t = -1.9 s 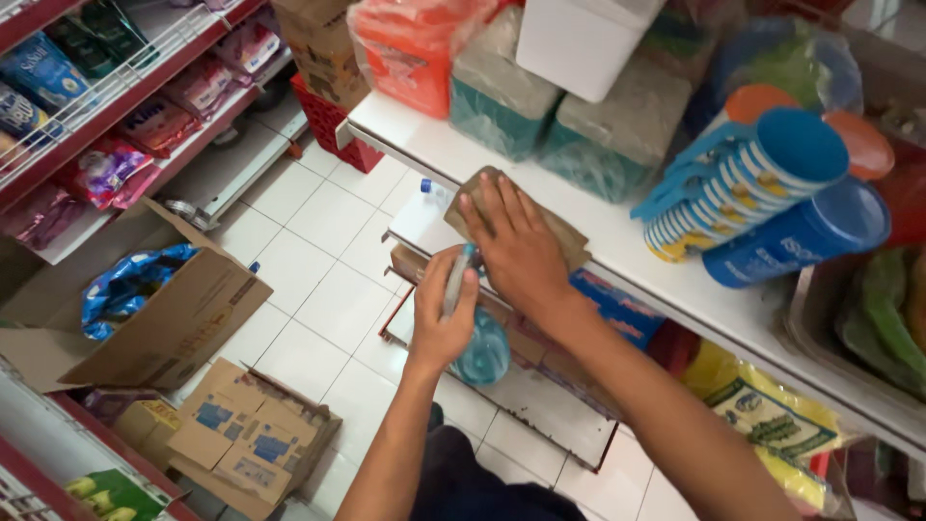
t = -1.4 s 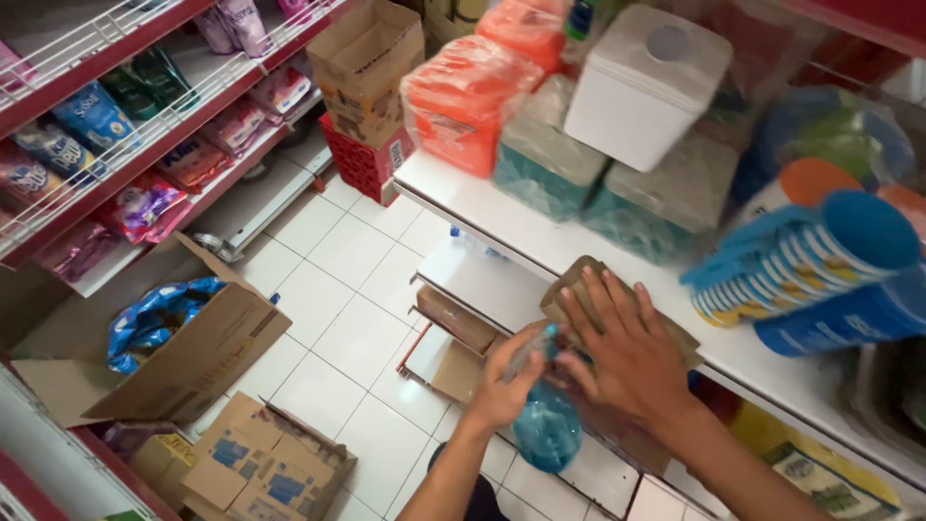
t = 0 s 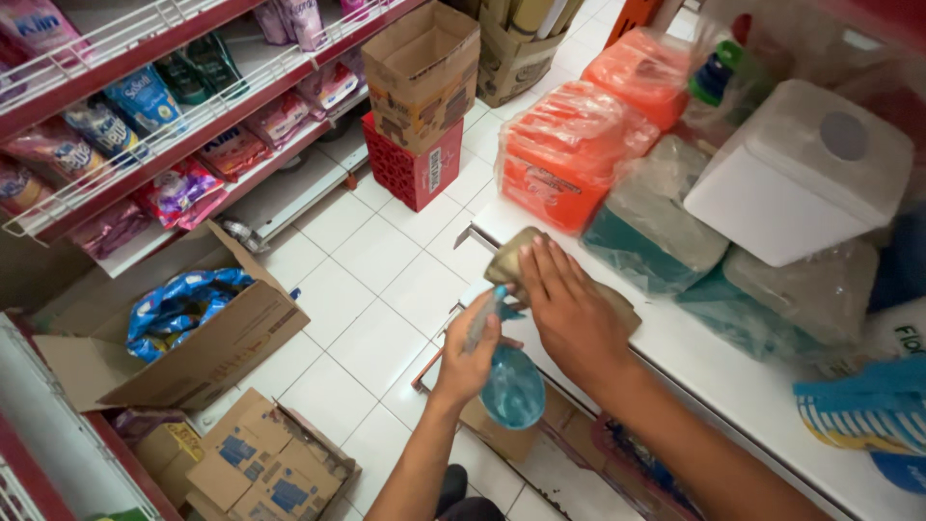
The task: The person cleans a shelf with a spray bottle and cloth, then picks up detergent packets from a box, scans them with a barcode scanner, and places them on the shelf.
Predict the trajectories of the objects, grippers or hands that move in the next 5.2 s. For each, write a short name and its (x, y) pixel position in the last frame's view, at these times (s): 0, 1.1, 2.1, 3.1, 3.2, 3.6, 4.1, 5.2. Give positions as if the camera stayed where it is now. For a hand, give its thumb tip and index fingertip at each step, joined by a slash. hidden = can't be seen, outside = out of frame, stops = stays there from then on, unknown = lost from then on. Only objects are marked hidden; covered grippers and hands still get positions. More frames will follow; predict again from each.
blue spray bottle: (508, 373) (489, 398) outside outside outside outside (422, 520) (435, 435)
olive-brown cleaning cloth: (558, 284) (531, 285) (641, 407) (673, 465) (617, 441) (515, 400) (506, 394) (567, 373)
left hand: (492, 314)/(505, 287) (469, 335)/(481, 301) (575, 469)/(581, 417) (593, 518)/(606, 468) (544, 507)/(560, 456) (417, 468)/(441, 417) (422, 447)/(450, 405) (441, 373)/(474, 354)
right hand: (541, 299)/(527, 249) (497, 293)/(505, 249) (598, 414)/(607, 360) (637, 461)/(638, 411) (589, 441)/(590, 392) (473, 389)/(473, 350) (463, 386)/(471, 353) (507, 372)/(498, 349)

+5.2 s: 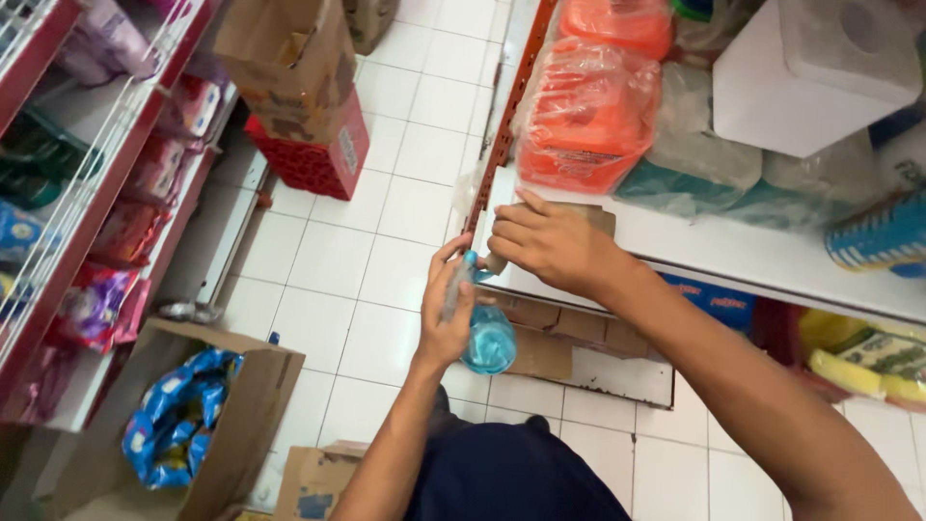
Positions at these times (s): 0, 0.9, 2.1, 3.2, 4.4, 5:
blue spray bottle: (483, 330) (493, 309) (587, 310) (623, 216) (675, 180) (716, 218)
olive-brown cleaning cloth: (557, 232) (546, 229) (703, 310) (691, 293) (755, 209) (786, 250)
left hand: (466, 279)/(480, 259) (493, 264)/(509, 246) (627, 261)/(631, 270) (666, 197)/(685, 186) (705, 156)/(722, 172) (743, 206)/(752, 221)
right hand: (513, 256)/(498, 243) (541, 247)/(547, 220) (667, 325)/(660, 286) (645, 281)/(668, 249) (729, 213)/(750, 180) (745, 249)/(784, 221)

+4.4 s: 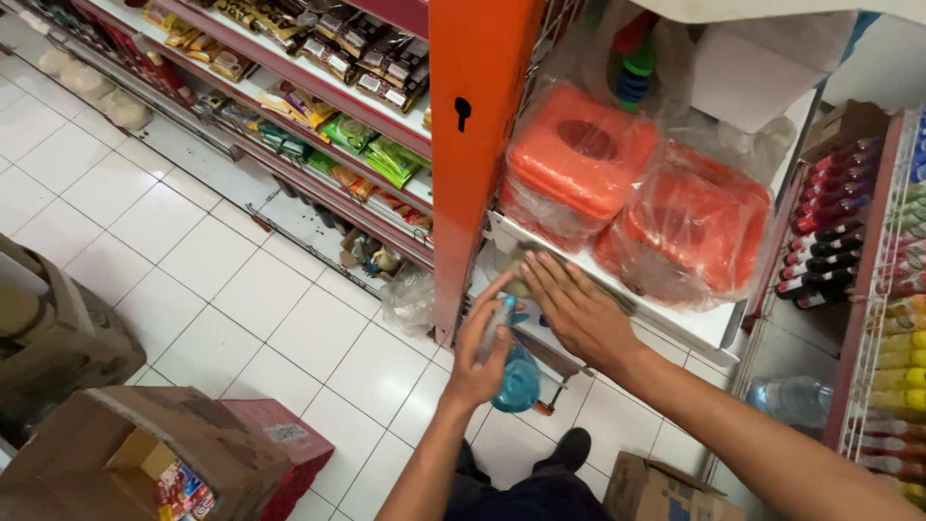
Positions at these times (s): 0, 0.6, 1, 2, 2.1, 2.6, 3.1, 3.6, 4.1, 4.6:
blue spray bottle: (514, 368) (583, 356) (642, 383) (723, 414) (717, 401) (601, 354) (576, 377) (431, 385) (468, 369) (572, 362)
olive-brown cleaning cloth: (567, 284) (623, 287) (701, 326) (786, 370) (778, 357) (610, 264) (649, 254) (653, 136) (682, 195) (629, 126)
left hand: (508, 325)/(517, 297) (589, 327)/(590, 307) (667, 360)/(667, 341) (753, 398)/(753, 384) (743, 384)/(744, 367) (599, 318)/(591, 300) (564, 367)/(558, 307) (403, 334)/(439, 255) (484, 306)/(487, 242) (559, 303)/(544, 231)
right hand: (554, 304)/(530, 263) (597, 314)/(592, 266) (677, 350)/(668, 307) (759, 389)/(750, 346) (754, 374)/(741, 332) (593, 293)/(578, 256) (617, 314)/(587, 275) (575, 219)/(536, 102) (627, 270)/(578, 173) (563, 218)/(525, 98)

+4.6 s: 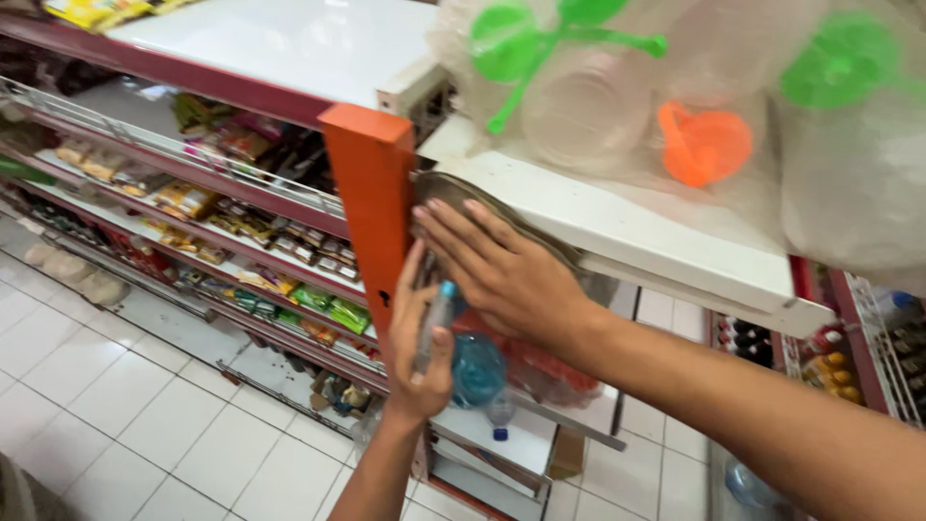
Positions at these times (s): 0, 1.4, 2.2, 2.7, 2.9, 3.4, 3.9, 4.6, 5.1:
blue spray bottle: (469, 362) (487, 416) (499, 406) (660, 437) (689, 446) (628, 450) (563, 429) (520, 334) (517, 317)
olive-brown cleaning cloth: (492, 226) (524, 264) (545, 255) (721, 295) (746, 307) (657, 297) (529, 230) (451, 166) (451, 115)
left hand: (440, 323)/(454, 291) (448, 379)/(470, 330) (454, 377)/(479, 333) (636, 433)/(630, 367) (674, 452)/(659, 375) (674, 464)/(633, 384) (594, 413)/(546, 341) (546, 310)/(497, 268) (525, 278)/(480, 253)
right hand: (469, 282)/(429, 222) (512, 323)/(461, 262) (533, 319)/(475, 260) (688, 354)/(637, 305) (711, 364)/(664, 317) (648, 304)/(682, 266) (505, 218)/(508, 190) (454, 172)/(444, 131) (470, 172)/(456, 120)

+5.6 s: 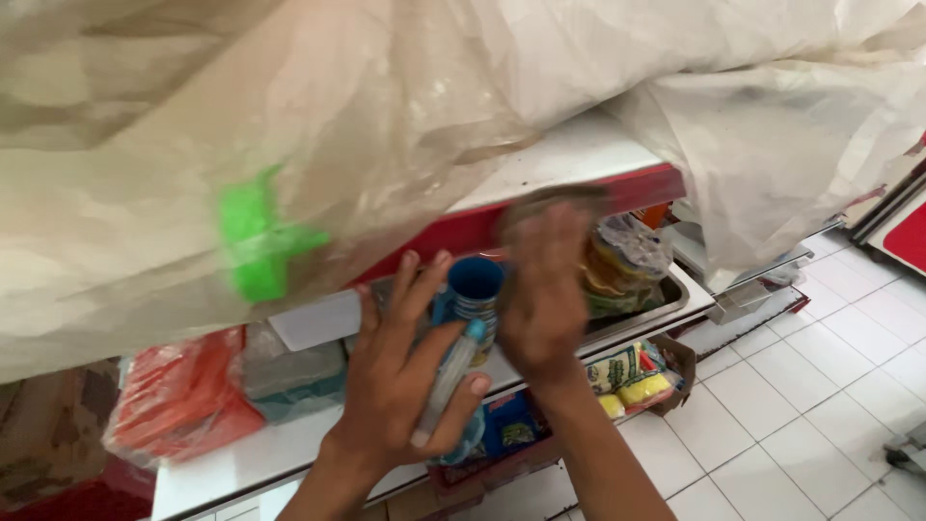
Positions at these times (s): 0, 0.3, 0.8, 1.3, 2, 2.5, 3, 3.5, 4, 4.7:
blue spray bottle: (456, 408) (466, 405) (476, 403) (479, 411) (479, 470) (490, 486) outside outside outside outside
olive-brown cleaning cloth: (547, 220) (624, 214) (586, 214) (574, 213) (548, 276) (636, 332) (564, 482) (421, 511) outside outside
left hand: (482, 374)/(463, 325) (492, 370)/(477, 322) (512, 365)/(495, 319) (516, 367)/(498, 323) (519, 434)/(499, 380) (524, 492)/(515, 438) outside/(505, 489) outside outside outside
right hand: (537, 257)/(540, 216) (588, 241)/(610, 197) (569, 253)/(578, 205) (565, 244)/(569, 198) (543, 313)/(534, 281) (648, 366)/(669, 330) (572, 503)/(577, 487) outside/(447, 511) outside (141, 514)/(138, 504)

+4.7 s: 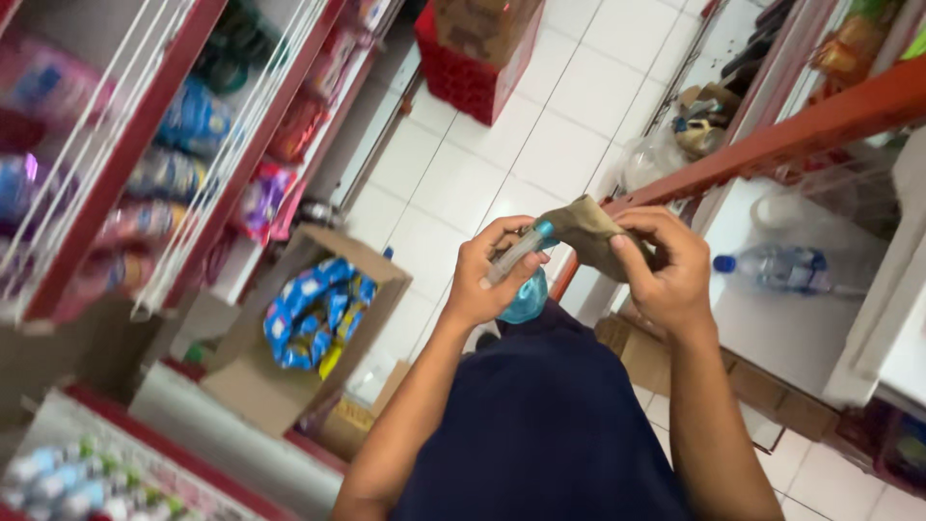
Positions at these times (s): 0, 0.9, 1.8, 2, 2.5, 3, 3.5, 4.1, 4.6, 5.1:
blue spray bottle: (521, 279) (666, 139) outside outside outside outside outside outside outside hidden
olive-brown cleaning cloth: (590, 234) (765, 93) outside outside outside outside outside outside outside hidden
left hand: (540, 253)/(535, 218) (740, 72)/(753, 57) outside outside outside outside unknown
right hand: (615, 236)/(616, 225) (788, 82)/(804, 57) outside outside outside outside outside outside outside (445, 58)/(443, 25)

